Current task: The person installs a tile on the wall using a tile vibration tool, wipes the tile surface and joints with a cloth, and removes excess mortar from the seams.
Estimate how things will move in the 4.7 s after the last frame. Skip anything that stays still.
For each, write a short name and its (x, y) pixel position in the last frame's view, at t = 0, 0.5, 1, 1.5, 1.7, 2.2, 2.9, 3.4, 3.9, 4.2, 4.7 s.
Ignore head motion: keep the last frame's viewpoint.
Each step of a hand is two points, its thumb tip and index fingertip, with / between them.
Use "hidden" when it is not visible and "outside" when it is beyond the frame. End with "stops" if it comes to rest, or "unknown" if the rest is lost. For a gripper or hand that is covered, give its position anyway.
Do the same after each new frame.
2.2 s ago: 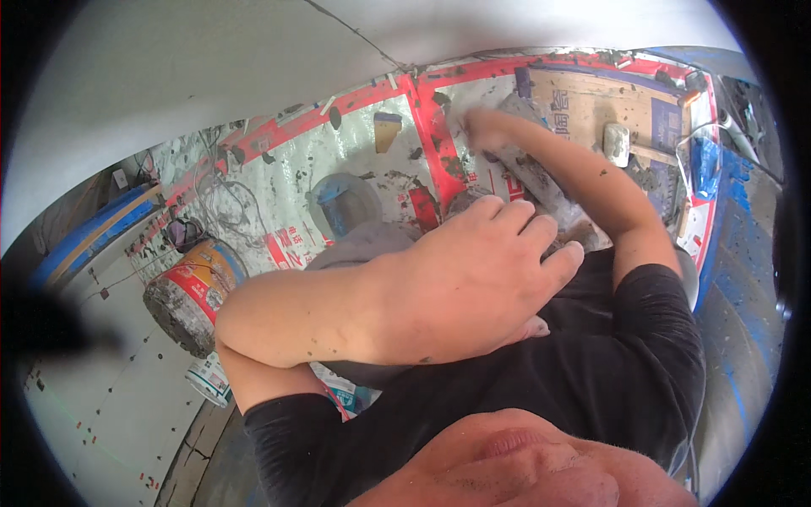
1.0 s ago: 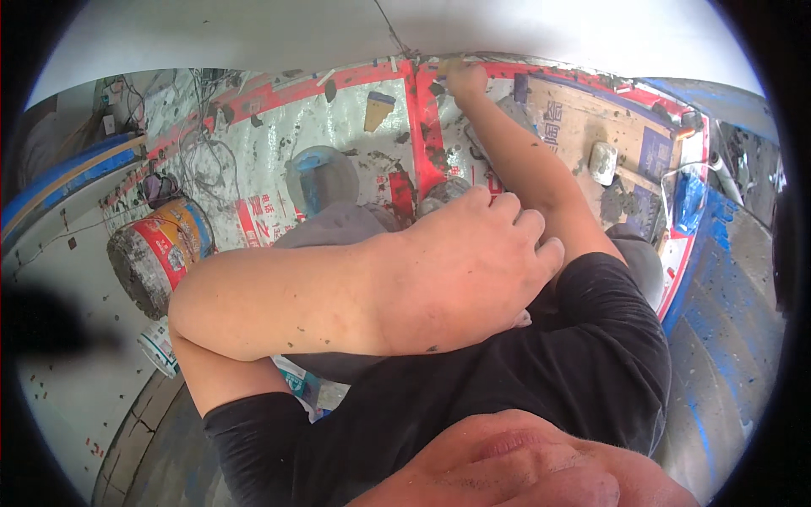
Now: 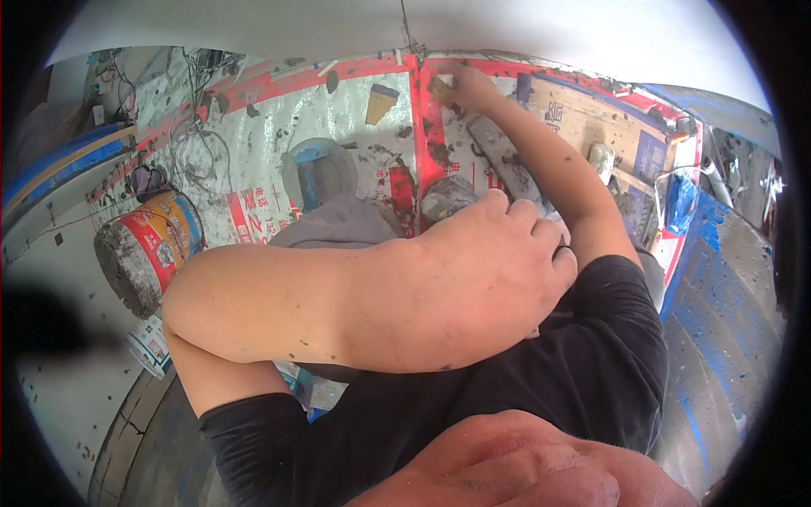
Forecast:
mortar-stained wooden wedge: (440, 89) (426, 67) (450, 136) (581, 141) (631, 149) (662, 184) (334, 59) (319, 107) (227, 107) stops
left hand: (522, 311)/(538, 262) (511, 310)/(523, 252) (539, 310)/(553, 261) (534, 299)/(577, 255) (529, 289)/(546, 244) (538, 295)/(555, 252) (490, 279)/(504, 219) (479, 278)/(511, 200) (525, 293)/(571, 238) (525, 252)/(560, 198) (291, 149)/(269, 125)
right hand: (436, 93)/(444, 84) (429, 74)/(425, 53) (459, 167)/(437, 131) (521, 164)/(505, 139) (624, 157)/(623, 132) (652, 183)/(653, 184) (320, 66)/(331, 63) (308, 135)/(310, 112) (681, 171)/(684, 169) (632, 251)/(639, 239) (654, 245)/(659, 242)

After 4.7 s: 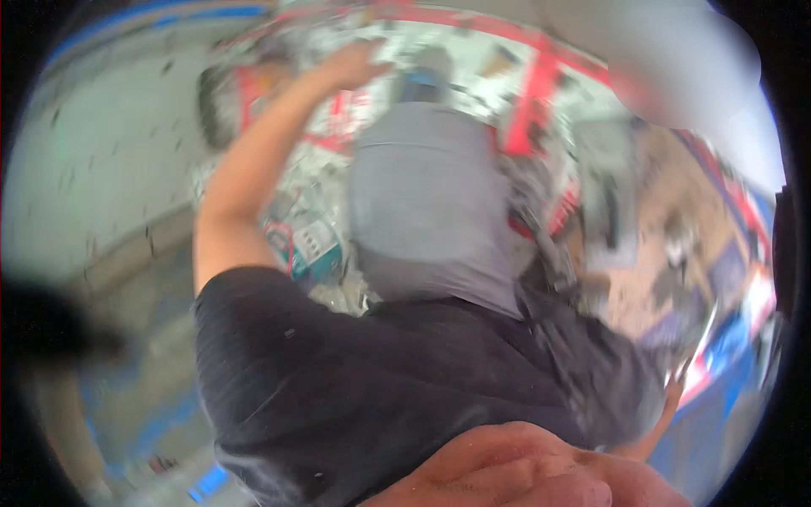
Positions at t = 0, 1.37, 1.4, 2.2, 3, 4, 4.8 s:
purple cloth: hidden (244, 58) (243, 59) (286, 76) (536, 31) (684, 123) (594, 81)
left hand: (389, 66)/(380, 41) (290, 55)/(289, 59) (284, 57)/(284, 61) (286, 118)/(287, 114) outside (483, 140)/(509, 111) (499, 152)/(520, 135)
right hand: (687, 357)/(691, 358) (630, 191)/(641, 182) (627, 187)/(638, 178) (522, 79)/(512, 58) (478, 55)/(486, 29) (713, 142)/(707, 133) (617, 79)/(615, 68)

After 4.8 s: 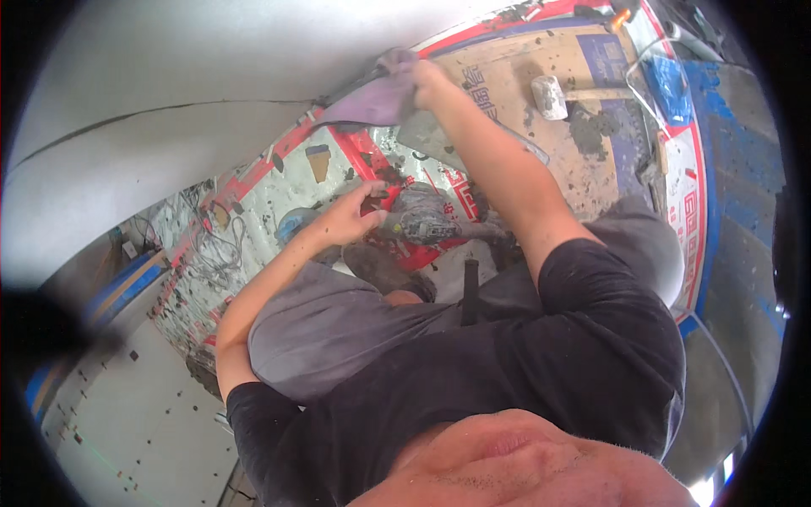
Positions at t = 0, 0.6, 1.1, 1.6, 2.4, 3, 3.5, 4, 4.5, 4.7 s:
purple cloth: (378, 98) (518, 27) (427, 59) (371, 116) (337, 103) (392, 99) (379, 101) (372, 119) (366, 122) (331, 132)
left hand: (382, 213)/(384, 186) (383, 216)/(384, 194) (369, 223)/(374, 204) (376, 219)/(377, 201) (364, 231)/(366, 212) (386, 232)/(385, 207) (382, 234)/(387, 208) (387, 223)/(390, 192) (393, 230)/(400, 203) (398, 227)/(403, 201)
right hand: (402, 68)/(393, 61) (528, 8)/(529, 10) (393, 76)/(403, 67) (396, 75)/(386, 77) (352, 100)/(356, 92) (387, 62)/(378, 75) (341, 106)/(355, 101) (339, 107)/(344, 100) (337, 99)/(338, 102) (309, 106)/(307, 107)

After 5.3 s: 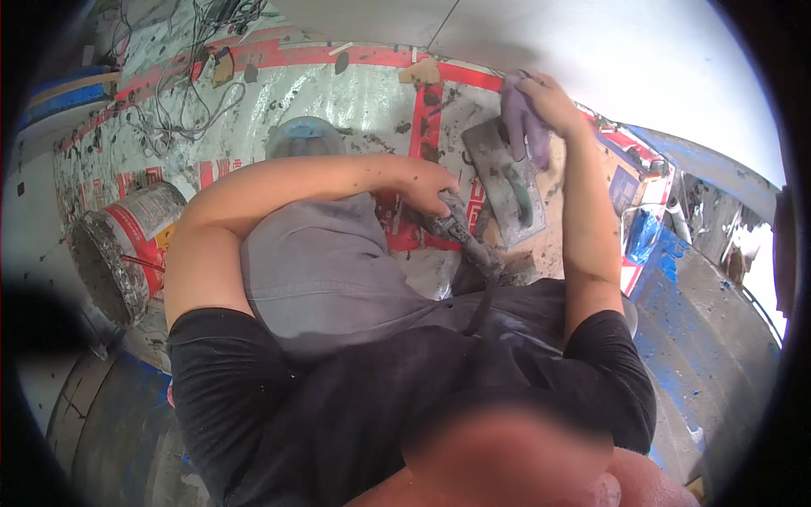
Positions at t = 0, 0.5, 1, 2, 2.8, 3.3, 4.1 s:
purple cloth: (522, 117) (433, 92) (438, 15) (485, 141) (423, 98) (472, 111) (423, 74)
left hand: (443, 216)/(451, 193) (430, 211)/(437, 189) (446, 212)/(452, 193) (442, 205)/(447, 183) (433, 208)/(440, 184) (443, 213)/(451, 193) (430, 201)/(438, 180)
right hand: (517, 83)/(511, 79) (446, 54)/(443, 51) outside (481, 88)/(478, 93) (443, 53)/(435, 50) (519, 76)/(502, 73) (469, 61)/(472, 65)

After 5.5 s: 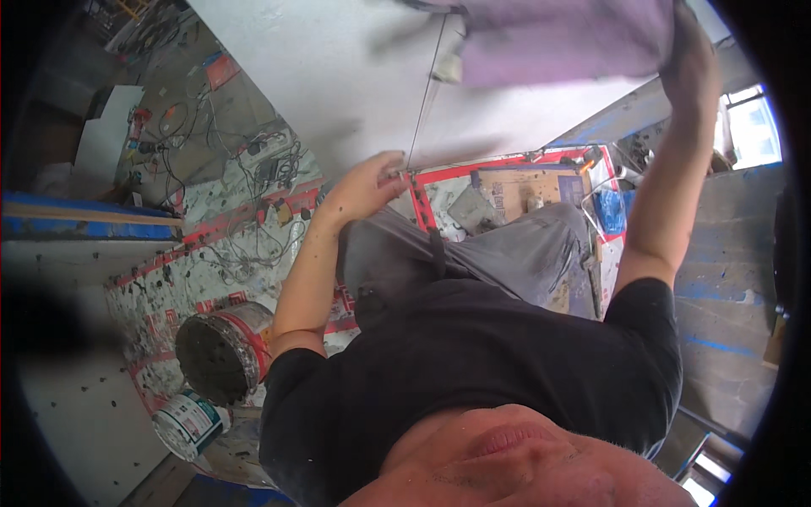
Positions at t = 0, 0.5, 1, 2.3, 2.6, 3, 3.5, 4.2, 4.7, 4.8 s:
purple cloth: (558, 38) (540, 194) (535, 137) hidden hidden outside (569, 227) (558, 303) hidden hidden
left hand: (403, 182)/(400, 156) (468, 150)/(466, 130) (516, 145)/(519, 116) (410, 206)/(400, 187) (411, 208)/(401, 188) (406, 220)/(396, 200) (398, 235)/(391, 212) (504, 49)/(525, 28) (536, 45)/(544, 9) (501, 32)/(510, 10)
right hand: (676, 13)/outside (538, 179)/(537, 179) (562, 130)/(554, 122) unknown

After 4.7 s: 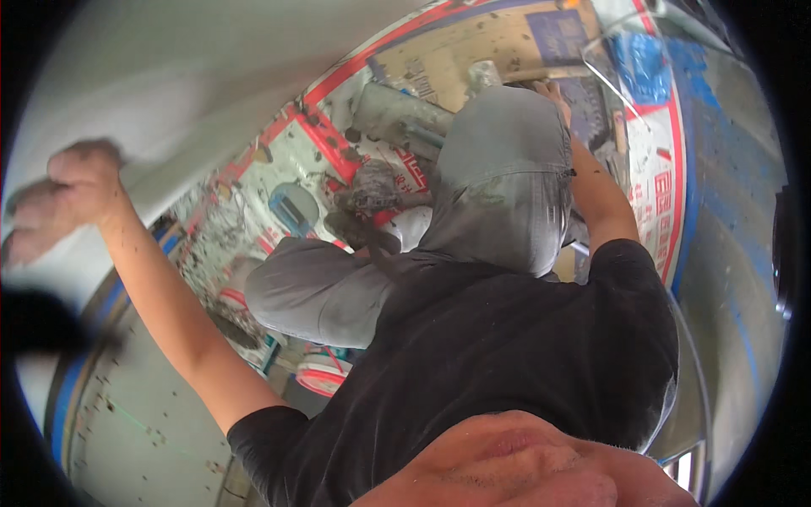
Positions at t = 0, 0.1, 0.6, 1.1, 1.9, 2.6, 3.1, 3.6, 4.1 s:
right hand: (535, 97)/(538, 84) (531, 96)/(535, 85) (349, 126)/(325, 107) unknown

